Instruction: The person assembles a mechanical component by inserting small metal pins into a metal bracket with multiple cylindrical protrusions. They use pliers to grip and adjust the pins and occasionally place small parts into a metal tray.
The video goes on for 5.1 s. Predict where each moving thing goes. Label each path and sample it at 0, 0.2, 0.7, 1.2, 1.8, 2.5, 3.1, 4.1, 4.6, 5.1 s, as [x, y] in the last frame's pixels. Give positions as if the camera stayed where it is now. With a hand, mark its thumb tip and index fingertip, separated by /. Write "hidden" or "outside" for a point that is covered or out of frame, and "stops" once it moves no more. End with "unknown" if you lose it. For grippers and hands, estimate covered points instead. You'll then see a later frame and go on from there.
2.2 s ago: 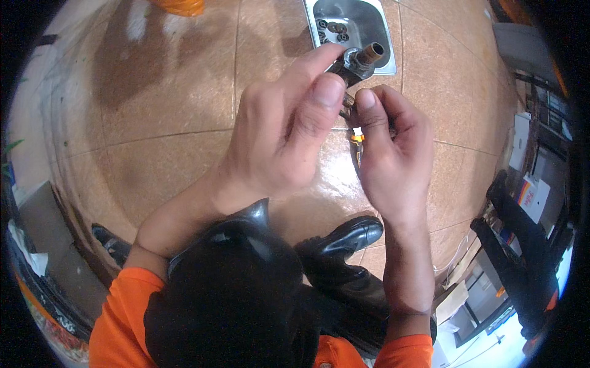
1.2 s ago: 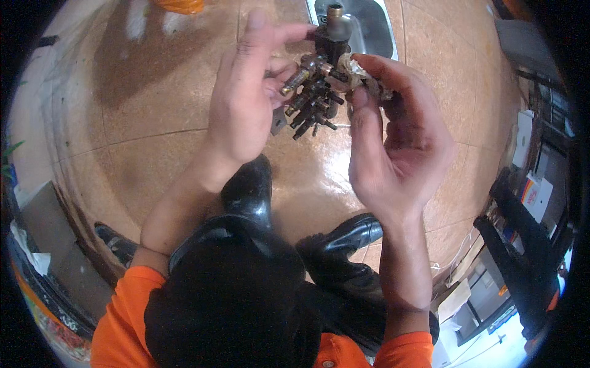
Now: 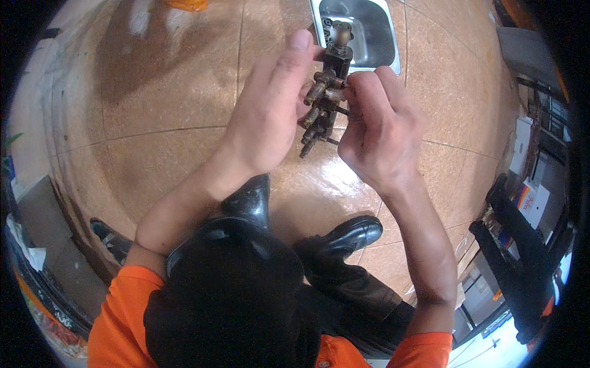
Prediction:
dark metal valve manifold with bracket: [328, 90] [322, 83] [308, 82] [311, 81] [324, 83] [337, 80] [323, 76] [296, 73] [296, 75] [312, 72]
orange and black pliers: [358, 138] [358, 138] [358, 138] [365, 144] [382, 190] [364, 186] [359, 186] [321, 163] stops
crumpled dirty tissue: [347, 85] [346, 85] [392, 146] hidden hidden hidden [367, 243] [394, 160] [400, 130] [392, 154]
small metal pin: [314, 133] [314, 133] [314, 133] [314, 133] [314, 133] [314, 133] [314, 133] [314, 133] [372, 100] [343, 101]
left hand: [302, 21]/[340, 54] [287, 20]/[323, 47] [236, 16]/[287, 32] [232, 13]/[292, 31] [267, 10]/[315, 42] [306, 41]/[351, 51] [287, 26]/[332, 26] [211, 15]/[258, 22] [187, 3]/[260, 5] [170, 4]/[272, 7]
right hand: [359, 97]/[352, 89] [352, 98]/[358, 87] [392, 139]/[391, 136] [367, 160]/[376, 145] [387, 248]/[370, 228] [374, 250]/[358, 223] [373, 260]/[351, 226] [328, 137]/[320, 125] [379, 111]/[382, 105] [362, 113]/[362, 103]

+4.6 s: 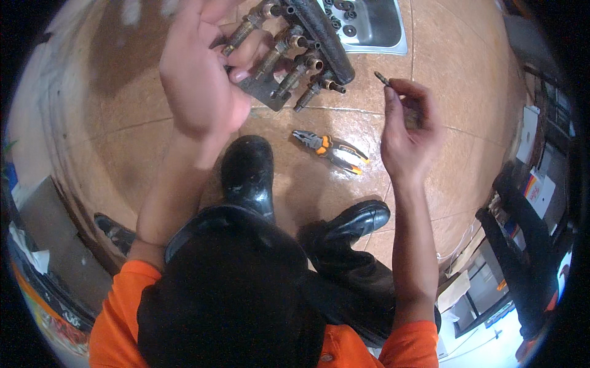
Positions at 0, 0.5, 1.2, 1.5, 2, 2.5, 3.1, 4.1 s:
dark metal valve manifold with bracket: [300, 51] [317, 45] [322, 47] [320, 44] [331, 48] [331, 45] [321, 43] [318, 41]
crumpled dirty tissue: [412, 112] [406, 136] [404, 131] [404, 129] [393, 124] [412, 136] [433, 143] [427, 139]
small metal pin: [383, 79] [353, 75] [355, 76] [355, 76] [365, 80] [371, 81] [394, 90] [393, 91]
left hand: outside outside outside outside outside outside outside [164, 2]/outside
right hand: [389, 92]/[392, 86] [374, 92]/[373, 80] [354, 78]/[364, 87] [371, 87]/[377, 80] [365, 87]/[373, 72] [381, 92]/[390, 89] [396, 101]/[407, 97] [383, 108]/[397, 95]

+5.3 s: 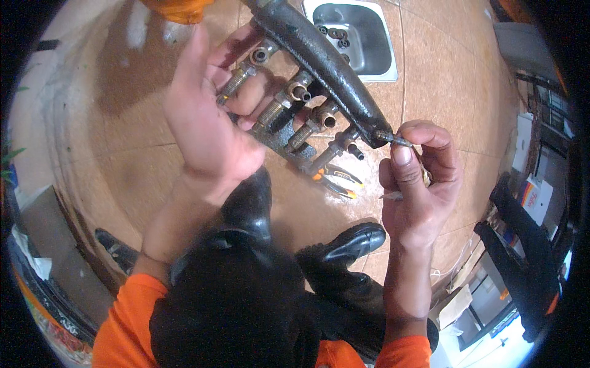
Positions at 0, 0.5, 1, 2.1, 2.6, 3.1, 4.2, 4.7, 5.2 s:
dark metal valve manifold with bracket: [302, 87] [296, 79] [289, 79] [276, 60] [298, 73] [307, 69] [311, 78] [310, 81] [316, 97]
crumpled dirty tissue: [419, 173] [393, 189] [396, 199] [421, 123] [418, 135] [399, 131] hidden hidden hidden
small metal pin: [394, 139] [392, 127] [393, 136] [371, 74] [366, 95] [345, 91] hidden hidden hidden
left hand: [195, 35]/[244, 32] [157, 43]/[243, 23] [185, 41]/[242, 34] [211, 48]/[238, 51] [197, 42]/[258, 35] [209, 30]/[280, 25] [223, 30]/[292, 37] [219, 36]/[288, 39] [246, 47]/[301, 59]
right hand: [390, 146]/[403, 136] [395, 135]/[396, 125] [394, 147]/[405, 138] [381, 90]/[388, 79] [381, 104]/[379, 89] [369, 104]/[359, 89] [348, 107]/[360, 112] [363, 114]/[356, 101] [346, 120]/[356, 130]

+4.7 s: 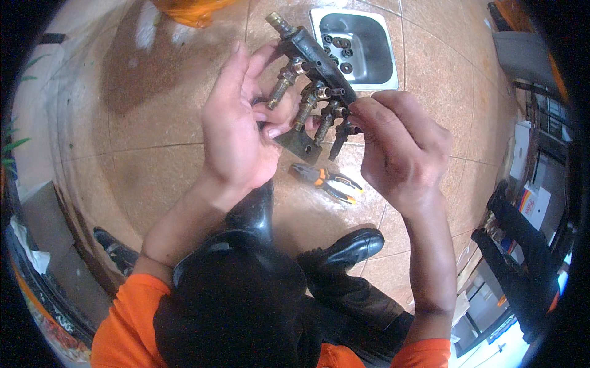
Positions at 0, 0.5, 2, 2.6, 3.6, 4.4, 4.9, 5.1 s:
dark metal valve manifold with bracket: [318, 89] [322, 105] [328, 118] [324, 119] [310, 111] [308, 99] [303, 102] [302, 104]
crumpled dirty tissue: hidden hidden hidden hidden [363, 164] [396, 161] [423, 158] [396, 120]
left hand: [236, 43]/[298, 49] [260, 54]/[308, 68] [278, 55]/[318, 80] [270, 55]/[314, 77] [248, 61]/[285, 76] [241, 39]/[295, 60] [238, 43]/[288, 63] [236, 44]/[284, 64]
right hand: [366, 121]/[360, 109] [349, 127]/[359, 137] [346, 150]/[360, 149] [367, 130]/[370, 139] [367, 123]/[341, 140] [364, 151]/[344, 123] [395, 131]/[385, 108] [393, 121]/[388, 98]

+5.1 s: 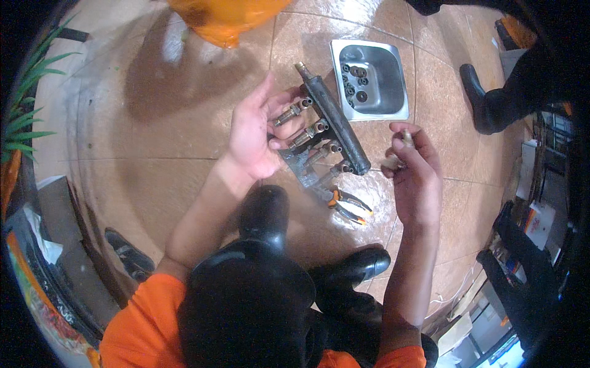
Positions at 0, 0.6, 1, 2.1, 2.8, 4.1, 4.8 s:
dark metal valve manifold with bracket: [321, 131] [329, 128] [325, 123] [334, 126] [335, 124] [312, 146] [312, 153]
crumpled dirty tissue: [404, 147] [380, 145] [348, 140] [355, 150] [371, 156] hidden hidden
left hand: [265, 72]/[306, 93] [272, 68]/[316, 92] [272, 70]/[313, 90] [290, 74]/[327, 94] [280, 68]/[326, 91] [274, 78]/[311, 110] [266, 103]/[326, 118]
right hand: [401, 149]/[398, 127] [387, 153]/[383, 128] [357, 157]/[351, 143] [352, 154]/[367, 155] [368, 158]/[367, 142] [337, 175]/[335, 163] [325, 178]/[322, 176]

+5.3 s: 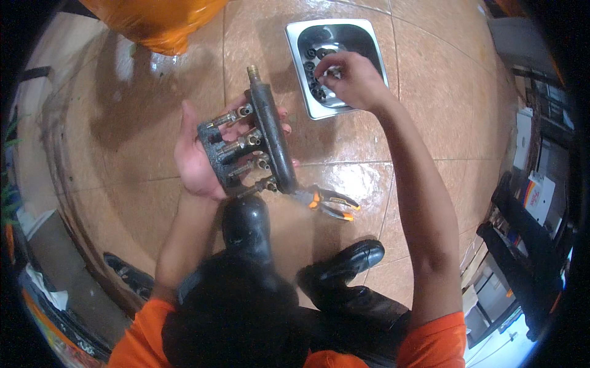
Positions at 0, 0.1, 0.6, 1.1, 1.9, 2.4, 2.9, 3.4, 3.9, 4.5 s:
dark metal valve manifold with bracket: [256, 143] [257, 139] [257, 137] [300, 183] [305, 194] [310, 187] [313, 183] [316, 185] [314, 187] [318, 192]
crumpled dirty tissue: [334, 73] [337, 73] [359, 75] [387, 175] [375, 188] [375, 191] [376, 195] [377, 199] [378, 203] [379, 208]
small metal cap nut: hidden hidden [336, 68] [360, 156] [336, 169] [336, 170] [337, 170] [340, 171] [340, 176] [342, 184]
left hand: [182, 105]/[259, 92] [181, 103]/[259, 88] [181, 96]/[264, 87] [238, 118]/[309, 124] [240, 130]/[322, 134] [257, 138]/[318, 129] [270, 145]/[323, 132] [301, 167]/[328, 131] [276, 174]/[321, 121] [267, 164]/[330, 127]
right hand: [330, 77]/[320, 73] [325, 84]/[312, 79] [335, 77]/[337, 76] [345, 166]/[361, 139] [338, 183]/[346, 164] [338, 182]/[346, 164] [336, 172]/[345, 165] [335, 177]/[344, 174] [337, 186]/[348, 177] [340, 192]/[349, 173]

